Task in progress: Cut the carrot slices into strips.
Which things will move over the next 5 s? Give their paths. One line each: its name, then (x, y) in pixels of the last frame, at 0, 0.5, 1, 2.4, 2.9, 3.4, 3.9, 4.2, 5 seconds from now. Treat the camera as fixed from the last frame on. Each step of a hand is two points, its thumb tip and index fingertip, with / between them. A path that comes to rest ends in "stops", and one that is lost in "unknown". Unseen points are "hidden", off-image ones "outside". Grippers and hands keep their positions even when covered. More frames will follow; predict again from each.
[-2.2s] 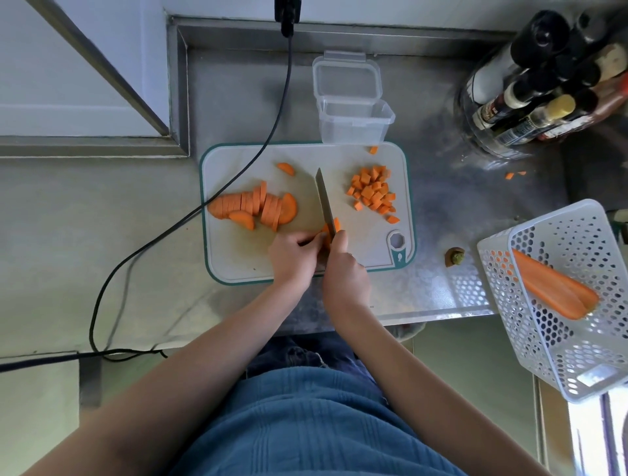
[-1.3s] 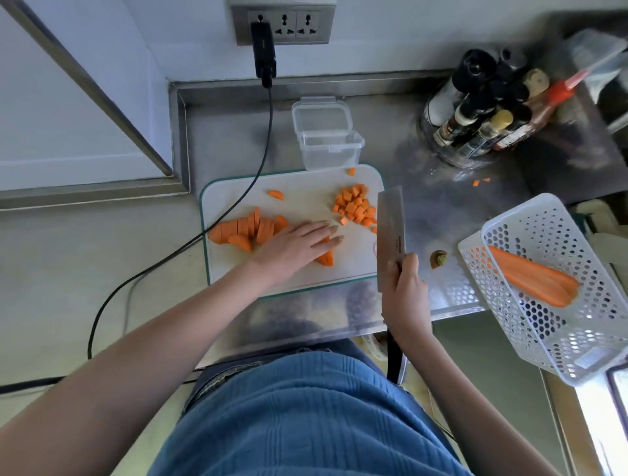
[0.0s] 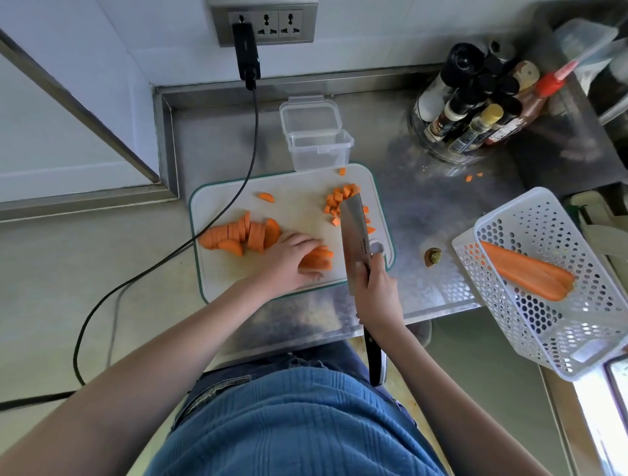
kitchen knife with black handle: (357, 249) (337, 242) (335, 238) (327, 236) (318, 235) (322, 239) (315, 240) (318, 237) (332, 231)
left hand: (320, 269)/(320, 239) (312, 273)/(309, 246) (315, 269)/(316, 248) (313, 269)/(308, 253) (312, 270)/(309, 255) (310, 267)/(308, 250) (313, 269)/(312, 253) (313, 269)/(309, 254) (315, 257)/(314, 242)
right hand: (360, 261)/(362, 270) (348, 274)/(348, 270) (346, 265)/(348, 266) (340, 263)/(340, 265) (335, 267)/(333, 256) (340, 271)/(337, 266) (340, 278)/(335, 256) (333, 268)/(336, 255) (346, 261)/(346, 253)

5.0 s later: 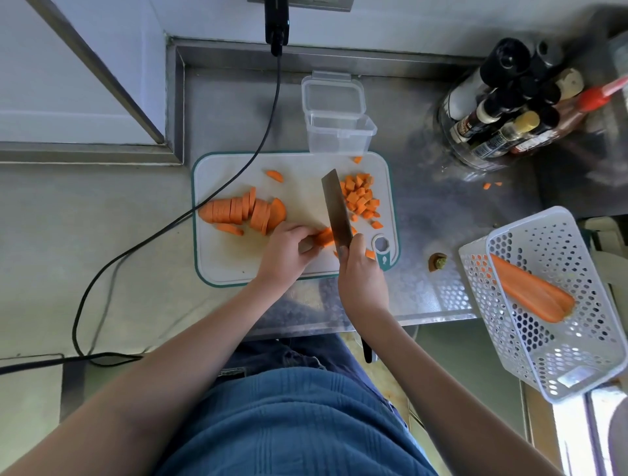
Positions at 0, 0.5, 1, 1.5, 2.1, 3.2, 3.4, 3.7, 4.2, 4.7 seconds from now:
kitchen knife with black handle: (341, 222) (332, 221) (347, 220) (330, 222) (325, 216) (327, 216) (326, 222) (328, 220) (319, 214) (353, 218)
right hand: (350, 256)/(351, 247) (344, 263)/(344, 247) (350, 248)/(356, 252) (341, 258)/(342, 249) (339, 253)/(339, 244) (338, 251)/(341, 239) (337, 260)/(339, 250) (337, 258)/(338, 249) (341, 260)/(335, 239) (356, 231)/(360, 238)

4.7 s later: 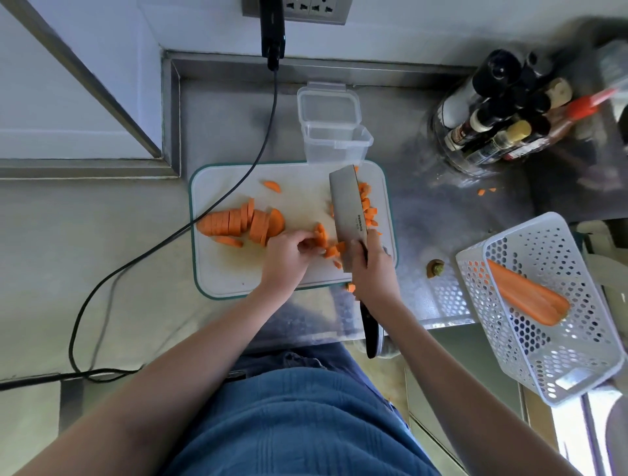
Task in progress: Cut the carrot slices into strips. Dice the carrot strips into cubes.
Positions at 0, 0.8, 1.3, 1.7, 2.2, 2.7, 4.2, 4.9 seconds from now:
kitchen knife with black handle: (351, 228) (340, 224) (385, 220) (370, 249) (376, 256) (380, 254) (355, 235) (359, 220)
left hand: (325, 248)/(321, 236) (285, 273)/(286, 260) (312, 255)/(338, 223) (342, 258)/(353, 249) (358, 247)/(361, 236) (359, 224)/(364, 211) (290, 260)/(292, 251) (267, 243)/(270, 210)
right hand: (355, 241)/(359, 248) (356, 240)/(364, 245) (393, 223)/(392, 233) (367, 266)/(393, 239) (378, 264)/(404, 252) (389, 269)/(411, 259) (378, 236)/(380, 231) (375, 236)/(387, 243)

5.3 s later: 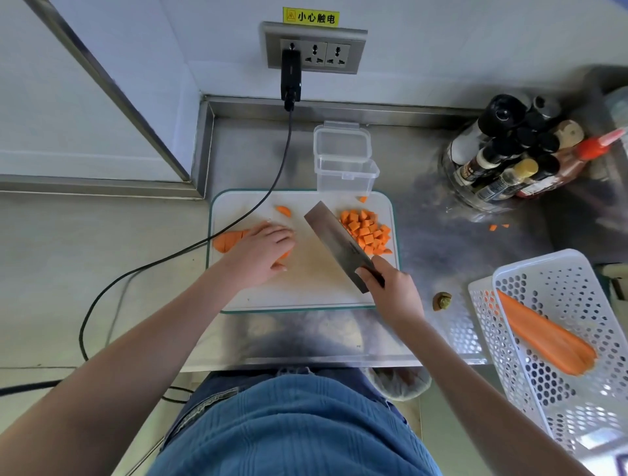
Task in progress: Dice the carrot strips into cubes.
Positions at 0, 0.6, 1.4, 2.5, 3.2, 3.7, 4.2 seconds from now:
kitchen knife with black handle: (348, 253) (345, 253) (325, 260) (325, 260) (325, 257) (325, 258) (338, 267)
stack of carrot slices: (281, 254) (273, 257) (279, 254) hidden (282, 258) (299, 277) (297, 284)
left hand: (283, 266)/(295, 242) (274, 276)/(286, 235) (262, 262)/(271, 234) (275, 263)/(282, 243) (273, 266)/(278, 248) (286, 291)/(303, 271) (296, 298)/(291, 268)
right hand: (361, 269)/(369, 277) (357, 269)/(362, 279) (332, 276)/(337, 289) (334, 276)/(336, 288) (332, 273)/(333, 282) (330, 275)/(335, 287) (340, 284)/(345, 297)

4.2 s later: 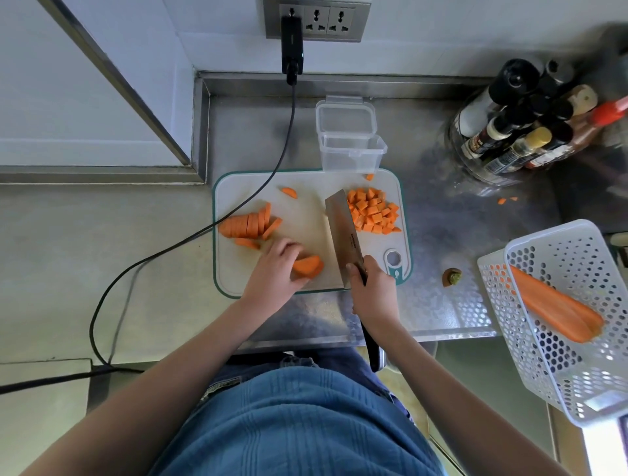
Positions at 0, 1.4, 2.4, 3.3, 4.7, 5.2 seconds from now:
kitchen knife with black handle: (348, 247) (324, 245) (323, 240) (313, 234) (379, 265) (346, 257)
stack of carrot slices: (307, 266) (317, 254) (316, 257) (316, 254) (317, 263) (315, 255)
left hand: (307, 280)/(299, 250) (304, 264)/(312, 248) (307, 248)/(307, 261) (307, 251)/(307, 255) (309, 281)/(319, 255) (323, 263)/(324, 248)
right hand: (350, 264)/(356, 277) (332, 278)/(331, 284) (335, 274)/(333, 272) (326, 277)/(324, 269) (380, 279)/(383, 292) (350, 280)/(354, 290)

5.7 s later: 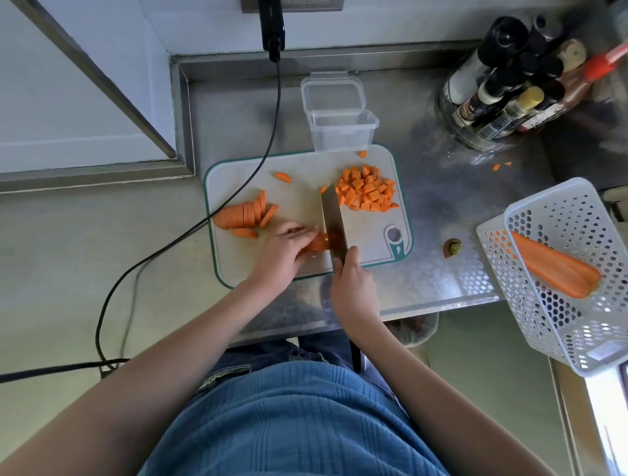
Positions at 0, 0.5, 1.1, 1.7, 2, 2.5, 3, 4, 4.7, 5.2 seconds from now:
kitchen knife with black handle: (337, 234) (337, 229) (319, 222) (328, 221) (321, 221) (332, 219) (317, 223) (312, 221) (307, 229) (332, 219)
stack of carrot slices: (315, 242) (315, 242) (311, 243) (309, 242) (309, 242) (307, 245) (306, 243) (304, 244) (302, 246) (305, 236)
left hand: (307, 257)/(314, 230) (310, 253)/(312, 228) (310, 252)/(313, 236) (305, 253)/(305, 231) (308, 251)/(307, 236) (309, 255)/(303, 237) (305, 251)/(303, 238) (301, 255)/(294, 239) (298, 255)/(297, 246) (310, 247)/(300, 240)
right hand: (339, 259)/(343, 266) (341, 256)/(346, 263) (339, 269)/(331, 256) (334, 251)/(338, 258) (337, 262)/(333, 250) (341, 251)/(342, 253) (330, 255)/(333, 246) (321, 250)/(326, 246) (321, 262)/(326, 247) (339, 245)/(343, 242)

